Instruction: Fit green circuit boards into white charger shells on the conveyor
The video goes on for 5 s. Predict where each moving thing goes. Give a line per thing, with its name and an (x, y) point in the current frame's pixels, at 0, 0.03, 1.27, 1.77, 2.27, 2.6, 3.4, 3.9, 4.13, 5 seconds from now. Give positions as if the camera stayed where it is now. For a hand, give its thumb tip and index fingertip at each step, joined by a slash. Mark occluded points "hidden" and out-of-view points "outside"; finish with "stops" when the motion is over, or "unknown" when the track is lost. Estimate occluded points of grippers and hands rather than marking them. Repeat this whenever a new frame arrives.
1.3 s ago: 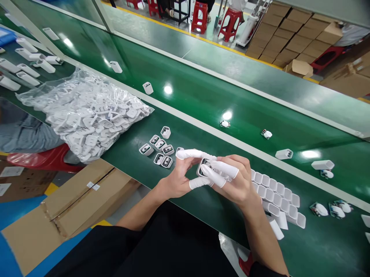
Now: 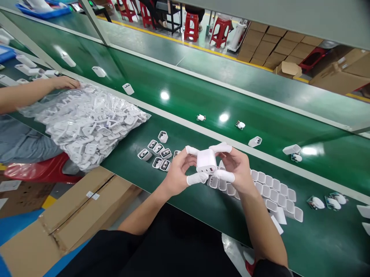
white charger shell with circuit board: (206, 161) (206, 160) (245, 117) (190, 98) (182, 90) stops
green circuit board: (201, 118) (201, 118) (201, 118) (180, 105) (168, 98) (191, 122) (202, 151) (200, 151) (200, 151) hidden
green circuit board: (240, 125) (240, 125) (240, 125) (240, 125) (207, 105) (263, 111) (239, 141) (231, 149) stops
green circuit board: (295, 158) (295, 158) (295, 158) (295, 158) (295, 158) (295, 158) (275, 148) (264, 143) (294, 142) hidden
white charger shell: (291, 149) (291, 149) (291, 149) (291, 149) (291, 149) (291, 149) (291, 149) (232, 121) (241, 117) (235, 141)
left hand: (209, 180)/(202, 158) (210, 179)/(202, 158) (200, 121)/(201, 112) (183, 116)/(186, 106) (168, 106)/(168, 101) (186, 127)/(188, 123) (204, 151)/(203, 143) (223, 128)/(230, 121) (231, 126)/(236, 118) (224, 154)/(218, 135)
right hand: (210, 172)/(211, 152) (211, 172)/(211, 152) (241, 137)/(240, 130) (227, 108)/(228, 109) (200, 110)/(203, 106) (254, 115)/(253, 110) (236, 145)/(236, 139) (241, 146)/(240, 139) (257, 134)/(257, 129) (226, 156)/(228, 135)

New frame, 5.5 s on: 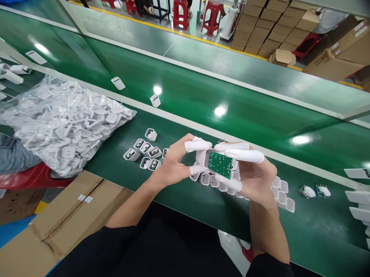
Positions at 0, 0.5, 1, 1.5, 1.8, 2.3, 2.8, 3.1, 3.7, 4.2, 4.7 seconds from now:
green circuit board: (220, 163) (214, 165) (213, 164) (203, 148) hidden (199, 157) hidden hidden hidden hidden hidden
white charger shell: (203, 158) (198, 158) (199, 157) (196, 151) (196, 151) hidden hidden hidden (231, 162) (230, 164) (207, 174)
left hand: (210, 168)/(213, 145) (208, 166)/(212, 146) (207, 166)/(213, 146) (210, 166)/(206, 142) (211, 163)/(199, 136) (212, 174)/(202, 150) (211, 197)/(202, 152) (209, 186)/(201, 152) (207, 161)/(204, 149) (200, 159)/(204, 152) (217, 180)/(205, 150)
right hand: (215, 178)/(228, 154) (212, 181)/(225, 158) (212, 180)/(224, 156) (210, 171)/(219, 143) (215, 159)/(208, 159) (212, 166)/(210, 179) (204, 175)/(214, 167) (216, 180)/(214, 148) (213, 152)/(209, 143) (212, 155)/(209, 150) (213, 160)/(212, 150)

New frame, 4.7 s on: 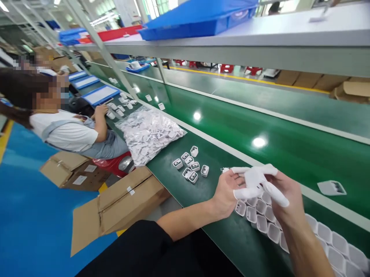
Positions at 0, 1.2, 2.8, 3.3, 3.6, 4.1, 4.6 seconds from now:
white charger shell: (254, 181) (239, 127) stops
green circuit board: outside outside (319, 175) (289, 189) stops
green circuit board: outside outside outside outside outside (319, 201) (319, 201)
left hand: (260, 198)/(247, 171) (247, 140)/(251, 135) (237, 160)/(238, 155) (227, 173)/(232, 173) (237, 178)/(243, 173) (239, 191)/(243, 190) (242, 192)/(236, 187)
right hand: (256, 181)/(254, 173) (276, 183)/(264, 168) (304, 171)/(314, 171) (288, 187)/(296, 185) unknown

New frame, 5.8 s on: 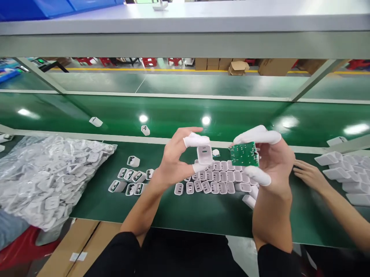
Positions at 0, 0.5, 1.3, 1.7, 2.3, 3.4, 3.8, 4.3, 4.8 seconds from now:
green circuit board: (245, 154) (222, 152) (217, 152) (211, 144) hidden hidden hidden hidden hidden
white charger shell: (204, 154) (202, 144) (200, 143) (200, 140) (208, 142) (205, 144) (214, 139) (220, 137) (216, 138)
left hand: (214, 163)/(209, 143) (211, 152)/(210, 133) (208, 149)/(212, 134) (210, 148)/(213, 132) (219, 163)/(214, 128) (221, 163)/(211, 137) (214, 167)/(214, 138) (224, 152)/(215, 137) (217, 148)/(210, 139)
right hand: (239, 167)/(246, 142) (214, 169)/(228, 141) (211, 166)/(223, 141) (207, 154)/(211, 135) (212, 151)/(206, 137) (212, 150)/(210, 155) (215, 161)/(224, 142) (224, 139)/(214, 136) (218, 135)/(212, 138)

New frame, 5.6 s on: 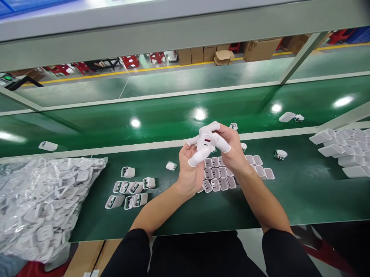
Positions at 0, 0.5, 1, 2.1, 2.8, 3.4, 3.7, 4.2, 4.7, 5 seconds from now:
green circuit board: hidden (211, 149) (211, 149) (211, 148) (300, 99) (276, 125) (216, 187) (183, 220) stops
white charger shell: (205, 141) (201, 124) (170, 121) (129, 129) stops
white charger shell: (287, 117) (287, 117) (287, 117) (287, 117) (250, 119) (226, 156) (190, 195) (181, 204) stops
left hand: (208, 149)/(201, 140) (208, 134)/(192, 124) (174, 133)/(173, 124) (201, 122)/(199, 118) (244, 124)/(244, 124) (221, 157)/(225, 152) (196, 185)/(186, 188) (201, 201)/(180, 193) (204, 203)/(186, 194) (204, 202)/(186, 193)
right hand: (207, 136)/(203, 138) (239, 117)/(218, 114) (217, 147)/(212, 144) (210, 149)/(207, 149) (313, 80)/(280, 98) (274, 115)/(249, 114) (222, 184)/(215, 158) (197, 230)/(198, 201) (194, 233)/(191, 210) (194, 231)/(192, 208)

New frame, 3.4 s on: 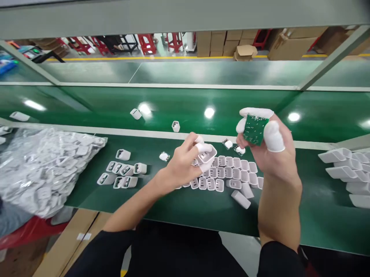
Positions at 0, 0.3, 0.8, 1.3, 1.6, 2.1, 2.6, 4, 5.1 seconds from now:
green circuit board: (255, 129) (168, 185) (143, 211) (144, 213) (146, 211) (146, 205) (150, 189) hidden hidden
white charger shell: (206, 156) (159, 188) (152, 196) (154, 196) (154, 195) (153, 194) (155, 187) (135, 182) (164, 122)
left hand: (209, 156)/(211, 152) (178, 179)/(164, 180) (178, 196)/(159, 184) (181, 198)/(163, 186) (182, 197)/(164, 185) (180, 193)/(166, 183) (181, 191)/(168, 178) (165, 181)/(168, 168) (180, 130)/(183, 123)
right hand: (266, 120)/(242, 115) (194, 184)/(192, 156) (165, 223)/(167, 196) (163, 225)/(159, 203) (163, 222)/(160, 200) (163, 216)/(160, 193) (175, 198)/(159, 182) (163, 170)/(169, 167) (214, 149)/(202, 148)

